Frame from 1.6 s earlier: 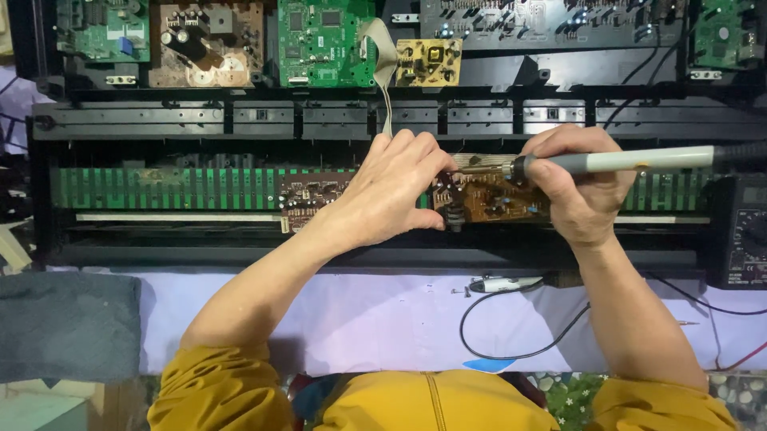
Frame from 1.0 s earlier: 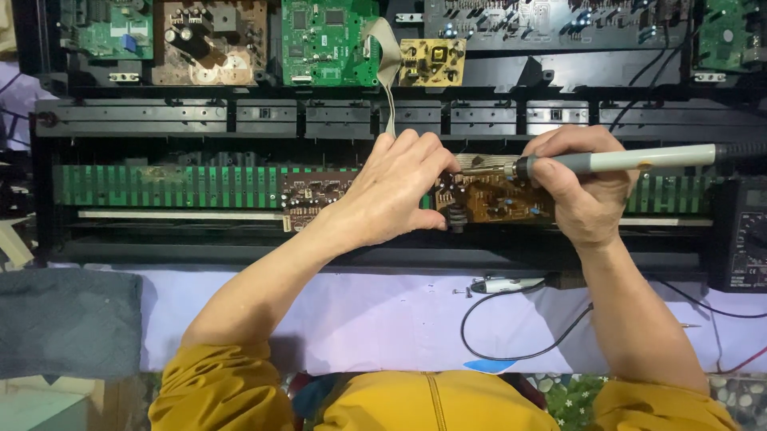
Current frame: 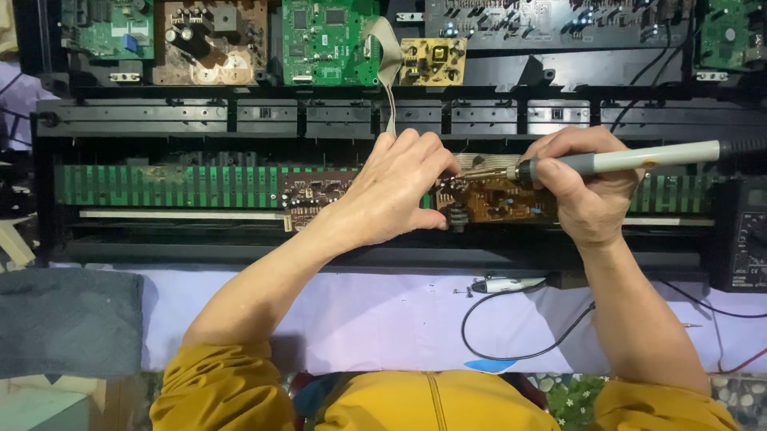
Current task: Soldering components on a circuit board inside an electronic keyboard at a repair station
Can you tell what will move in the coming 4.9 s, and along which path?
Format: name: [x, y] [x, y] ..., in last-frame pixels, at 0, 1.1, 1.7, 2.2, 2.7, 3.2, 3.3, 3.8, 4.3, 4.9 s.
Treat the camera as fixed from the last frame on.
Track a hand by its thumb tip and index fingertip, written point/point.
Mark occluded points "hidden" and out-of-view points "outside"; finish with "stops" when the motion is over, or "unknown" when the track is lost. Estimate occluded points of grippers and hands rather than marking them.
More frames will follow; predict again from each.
white and grey soldering iron: [604, 162] [602, 161] [602, 163] [594, 169] [587, 172] [591, 170] [591, 170] [600, 166] [616, 155] [621, 165]
right hand: [542, 161]/[547, 159] [539, 161]/[542, 162] [540, 162]/[543, 160] [526, 175]/[530, 169] [518, 173]/[525, 168] [521, 173]/[528, 167] [523, 173]/[527, 169] [536, 166]/[542, 158] [555, 149]/[558, 147] [561, 154]/[566, 149]

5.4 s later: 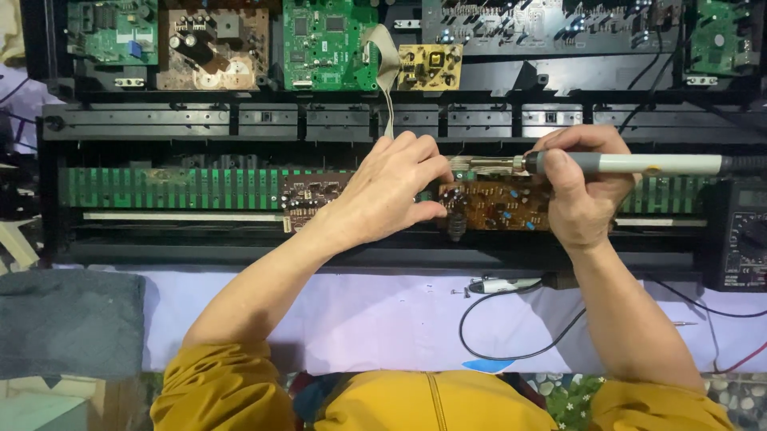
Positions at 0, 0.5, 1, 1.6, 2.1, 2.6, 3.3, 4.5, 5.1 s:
white and grey soldering iron: [610, 163] [627, 168] [621, 157] [621, 156] [630, 165] [628, 165] [611, 165] [601, 161] [601, 163]
left hand: [443, 216]/[445, 180] [447, 208]/[449, 182] [447, 225]/[456, 179] [448, 237]/[445, 183] [444, 225]/[439, 173] [435, 220]/[438, 171] [441, 234]/[434, 177] [441, 225]/[445, 166] [441, 225]/[444, 168]
right hand: [553, 152]/[556, 147] [575, 148]/[580, 139] [569, 137]/[574, 132] [568, 133]/[574, 130] [575, 144]/[580, 139] [570, 147]/[577, 144] [556, 150]/[560, 148] [546, 153]/[550, 152] [544, 155]/[549, 155]

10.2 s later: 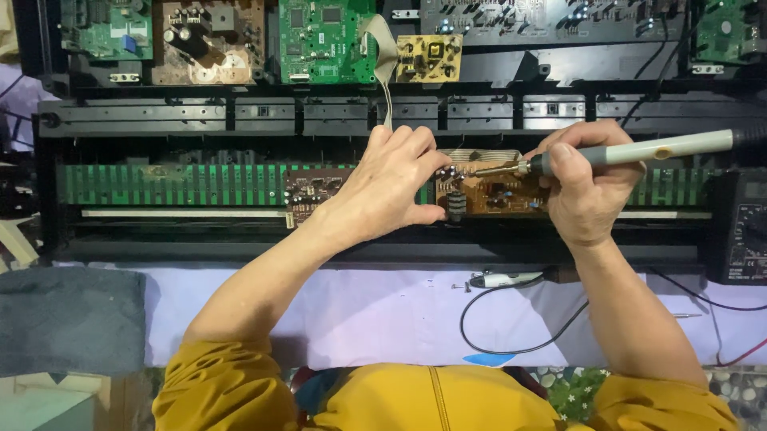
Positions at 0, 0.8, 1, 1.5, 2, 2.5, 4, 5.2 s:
white and grey soldering iron: [616, 154] [682, 165] [676, 166] [671, 167] [677, 168] [678, 168] [676, 171] [686, 170]
right hand: [559, 145]/[563, 148] [635, 149]/[632, 153] [627, 150]/[627, 154] [620, 150]/[621, 155] [630, 150]/[630, 156] [628, 152]/[626, 155] [631, 154]/[629, 159] [639, 153]/[637, 161]

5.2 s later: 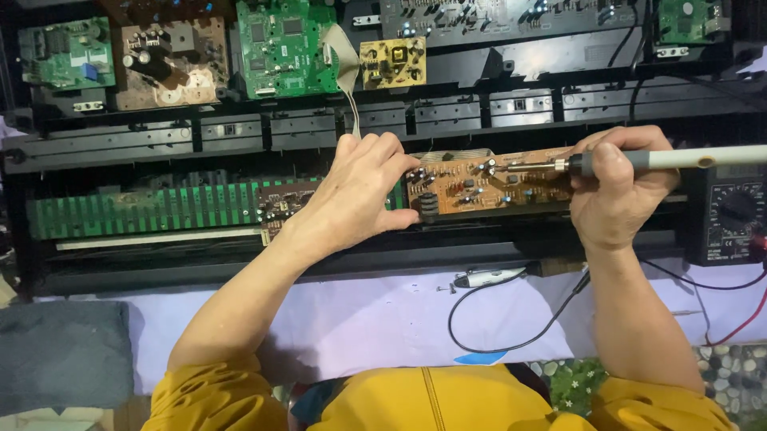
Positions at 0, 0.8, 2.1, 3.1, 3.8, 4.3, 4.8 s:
white and grey soldering iron: [652, 159] [653, 161] [668, 158] [720, 132] [712, 104] [700, 99] [696, 99]
right hand: [605, 146]/[605, 154] [607, 148]/[608, 155] [622, 144]/[623, 144] [703, 109]/[687, 123] [670, 114]/[665, 100] [689, 94]/[671, 102] [680, 93]/[667, 101]

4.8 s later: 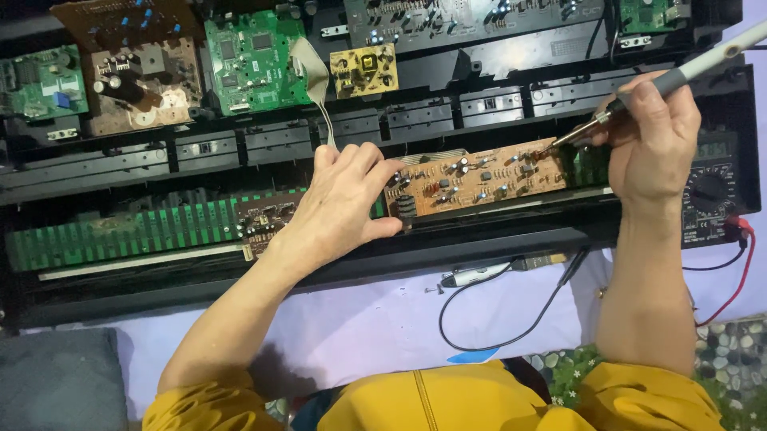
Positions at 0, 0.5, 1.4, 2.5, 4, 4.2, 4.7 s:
white and grey soldering iron: [657, 86] [661, 88] [669, 88] [648, 98] [640, 100] [641, 100] [664, 99]
right hand: [641, 82]/[630, 90] [642, 86]/[634, 89] [650, 87]/[643, 95] [614, 107]/[610, 111] [610, 105]/[608, 109] [610, 105]/[606, 112] [632, 99]/[627, 109]

